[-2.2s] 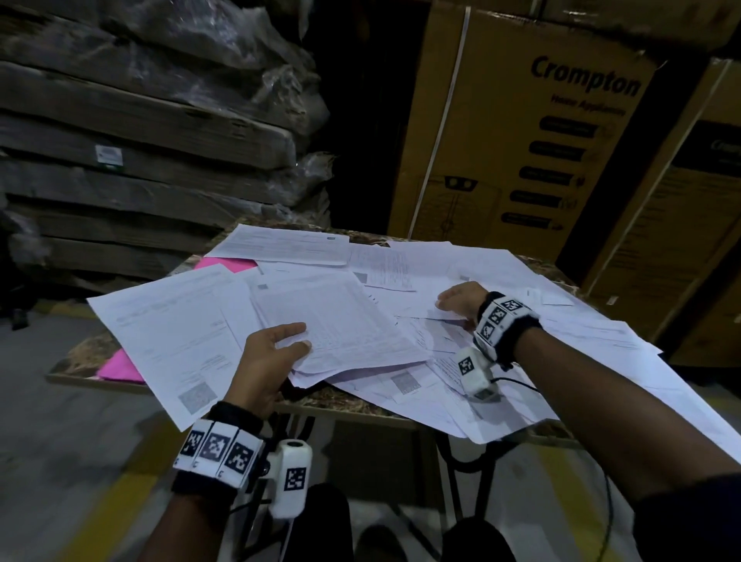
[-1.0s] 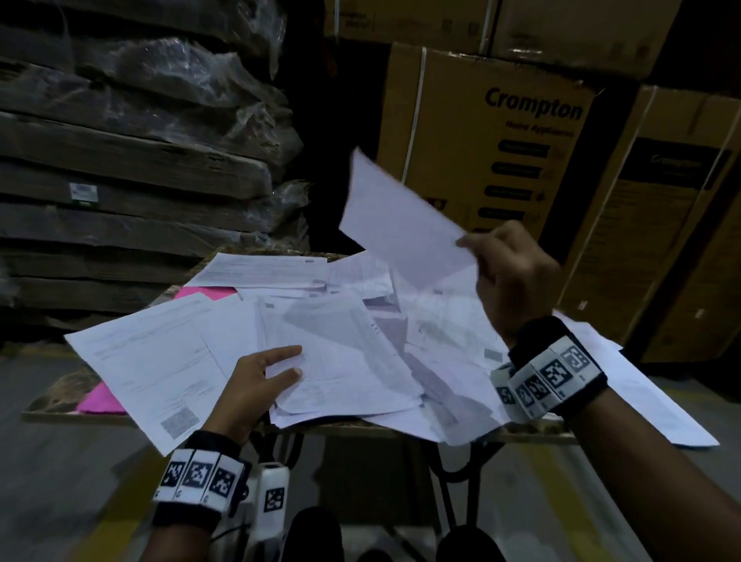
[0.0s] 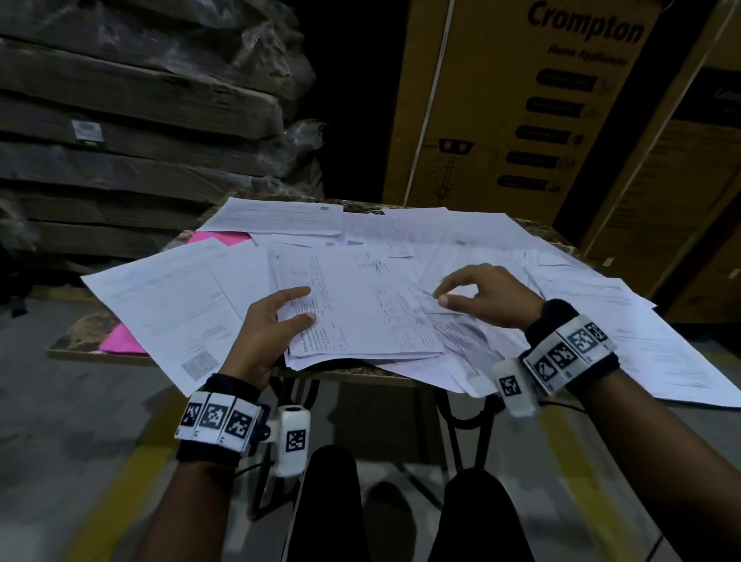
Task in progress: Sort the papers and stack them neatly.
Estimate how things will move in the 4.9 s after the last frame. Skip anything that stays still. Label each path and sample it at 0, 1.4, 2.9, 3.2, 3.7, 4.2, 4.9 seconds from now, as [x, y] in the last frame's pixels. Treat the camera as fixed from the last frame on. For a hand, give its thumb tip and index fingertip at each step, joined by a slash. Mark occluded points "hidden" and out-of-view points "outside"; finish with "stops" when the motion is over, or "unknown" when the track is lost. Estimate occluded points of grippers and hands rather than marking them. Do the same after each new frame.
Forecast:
stack of white printed papers: [353, 305] [354, 313] [407, 306] [446, 208] [463, 197] [423, 225] [410, 264]
white sheet with handwriting: [353, 301] [334, 309] hidden hidden hidden hidden hidden
white invoice sheet with QR codes: [475, 284] [426, 280] [421, 302] hidden hidden hidden hidden
left hand: [313, 314]/[310, 289] [318, 313]/[316, 291] [346, 317]/[350, 288] [376, 283]/[377, 228] [392, 283]/[406, 251] [387, 324]/[392, 296] [370, 288]/[363, 260]
right hand: [438, 298]/[436, 296] [410, 320]/[398, 295] [442, 304]/[436, 288] [480, 271]/[475, 256] [493, 277]/[476, 263] [464, 324]/[444, 305] [513, 307]/[482, 310]

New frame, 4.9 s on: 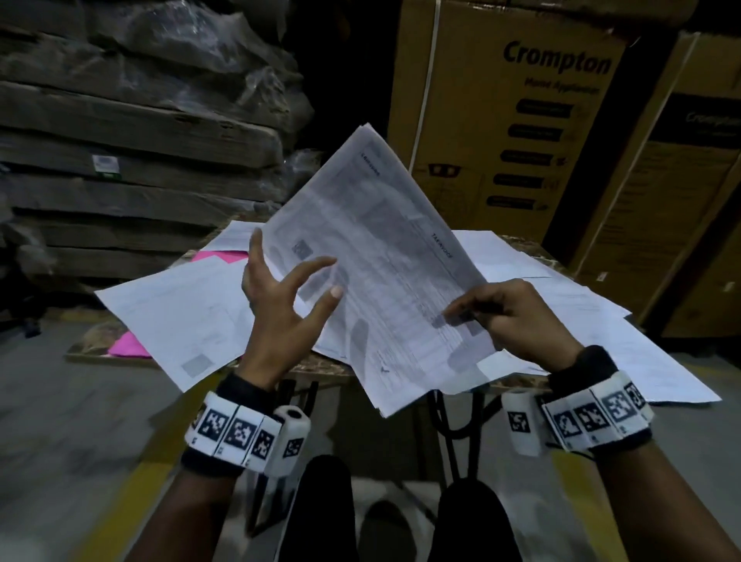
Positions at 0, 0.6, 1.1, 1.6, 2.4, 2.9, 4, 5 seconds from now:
stack of white printed papers: [382, 272] [372, 350] [379, 326] [404, 281] [421, 298] [435, 312] [433, 247] [554, 289]
left hand: [345, 294]/[339, 269] [308, 316]/[300, 316] [308, 314]/[310, 299] [336, 298]/[336, 279] [345, 321]/[342, 300] [406, 343]/[394, 308] [385, 307]/[400, 287] [505, 331]/[507, 312]
right hand: [479, 311]/[449, 313] [467, 345]/[444, 360] [479, 298]/[474, 289] [478, 297]/[466, 284] [475, 332]/[467, 303] [465, 355]/[478, 318] [480, 335]/[472, 316] [611, 352]/[613, 324]

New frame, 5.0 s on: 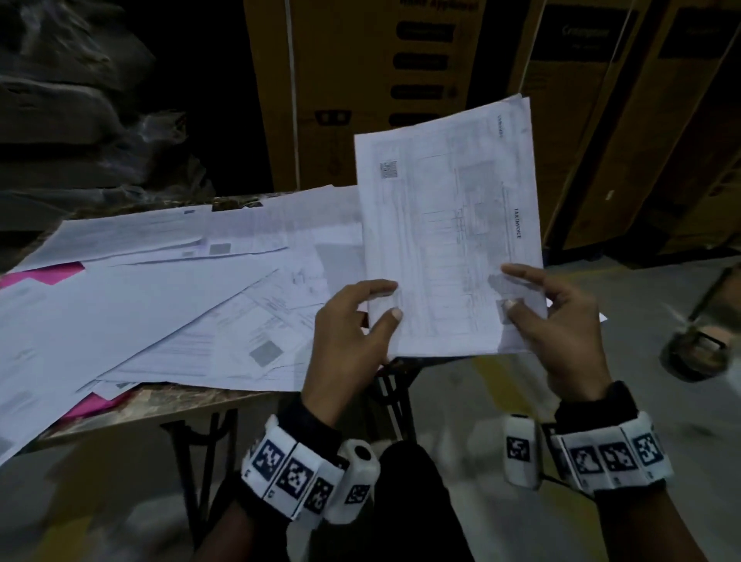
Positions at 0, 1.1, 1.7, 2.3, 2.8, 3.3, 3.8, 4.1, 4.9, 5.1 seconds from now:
stack of white printed papers: [452, 238] [476, 287] [496, 279] stops
thin stack of white printed papers: [139, 307] [139, 307] [139, 307] [139, 307] [139, 307] [192, 303] [197, 326] [211, 323] [247, 220] [306, 241]
left hand: [392, 307]/[391, 284] [508, 353]/[482, 322] [429, 415]/[428, 390] [239, 408]/[228, 366] [105, 414]/[108, 400] [120, 387]/[110, 393] [144, 420]/[146, 410] [108, 416]/[129, 419] [85, 395]/[52, 352] [104, 377]/[72, 339]
right hand: [504, 302]/[502, 273] [558, 300]/[560, 274] [500, 399]/[497, 373] [339, 409]/[327, 385] [257, 398]/[234, 384] [222, 389]/[207, 375] [218, 391]/[205, 382] [205, 416]/[185, 412] [204, 294]/[197, 226] [267, 249]/[293, 177]

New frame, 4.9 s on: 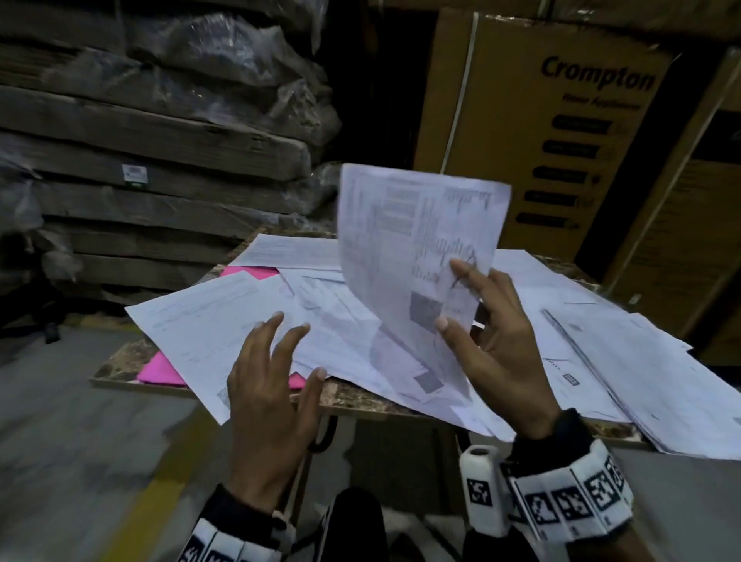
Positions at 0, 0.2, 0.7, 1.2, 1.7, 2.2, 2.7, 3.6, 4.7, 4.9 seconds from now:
thin stack of white printed papers: [417, 261] [461, 289] [440, 379] [415, 359] [388, 359] [376, 368] [369, 365] [398, 371] [379, 356] [375, 350]
white sheet with blue signature: [504, 310] [504, 310] [504, 310] [504, 310] [504, 310] [502, 321] [495, 322] [463, 321] [389, 338] [386, 323]
left hand: [321, 372]/[307, 332] [326, 362]/[308, 325] [351, 323]/[353, 314] [371, 351]/[372, 330] [354, 355]/[359, 348] [339, 362]/[341, 355] [330, 356]/[332, 345] [353, 328]/[355, 359] [327, 355]/[334, 343] [320, 350]/[326, 338]
right hand: [441, 317]/[452, 264] [494, 292]/[531, 239] [494, 344]/[488, 311] [476, 333]/[474, 317] [485, 370]/[478, 356] [489, 376]/[477, 346] [475, 383]/[459, 364] [470, 361]/[452, 346] [496, 366]/[490, 364] [484, 392]/[474, 386]

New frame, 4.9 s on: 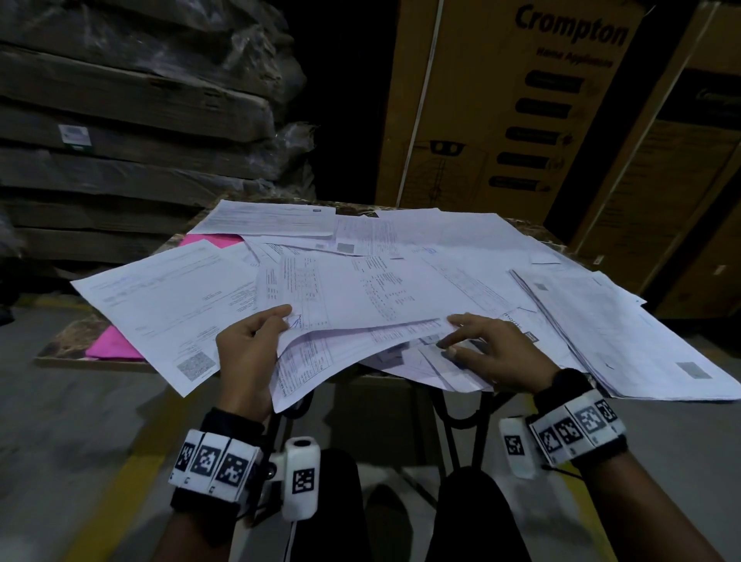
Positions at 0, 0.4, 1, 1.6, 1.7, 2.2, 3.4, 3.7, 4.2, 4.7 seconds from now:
thin stack of white printed papers: [347, 319] [343, 308] [338, 320] [352, 327] [346, 329] [332, 328] [405, 284] [432, 224] [441, 231] [411, 244]
white sheet with blue signature: [353, 290] [345, 280] [346, 296] [347, 312] [321, 324] hidden hidden hidden hidden hidden
white stamped invoice sheet: [463, 304] [463, 304] [464, 302] [418, 270] [396, 285] [338, 317] hidden hidden hidden hidden
left hand: [285, 319]/[291, 307] [281, 316]/[283, 304] [277, 321]/[280, 308] [290, 324]/[295, 311] [293, 315]/[294, 308] [311, 333]/[301, 307] [352, 283]/[362, 262] [384, 258]/[393, 235] [394, 276]/[406, 259] [379, 277]/[382, 252]
right hand: [449, 352]/[441, 347] [433, 355]/[427, 348] [462, 319]/[451, 307] [440, 297]/[429, 277] [406, 333]/[387, 317] [355, 387]/[338, 381] [454, 282]/[437, 262] [476, 279]/[466, 252] [474, 298]/[459, 284] [480, 292]/[460, 281]

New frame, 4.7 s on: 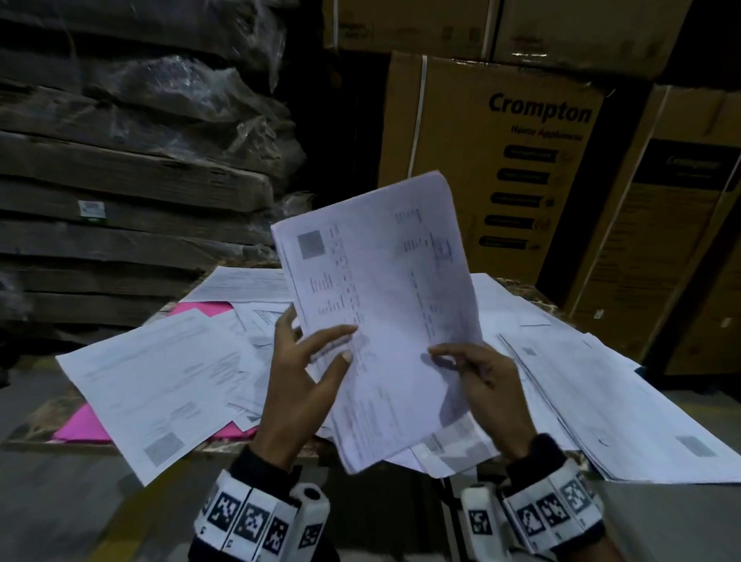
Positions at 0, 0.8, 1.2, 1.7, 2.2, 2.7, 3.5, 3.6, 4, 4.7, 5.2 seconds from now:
thin stack of white printed papers: [382, 319] [401, 407] [400, 348] [399, 346] [468, 360] [453, 365] [467, 364] [509, 365] [595, 361] [608, 404] [625, 406]
left hand: [350, 353]/[352, 329] [330, 367]/[336, 354] [317, 349]/[314, 332] [331, 383]/[333, 372] [339, 386]/[334, 349] [436, 426]/[424, 378] [424, 415]/[434, 377] [453, 399]/[449, 360] [570, 400]/[540, 360] [607, 433]/[566, 395] [618, 434]/[579, 397]
right hand: [456, 365]/[432, 356] [502, 382]/[474, 378] [495, 371]/[487, 345] [484, 389]/[459, 360] [504, 407]/[494, 367] [493, 447]/[506, 393] [555, 456]/[557, 422] [592, 441]/[594, 412] [682, 426]/[683, 400] [709, 440]/[688, 421] [714, 452]/[721, 429]

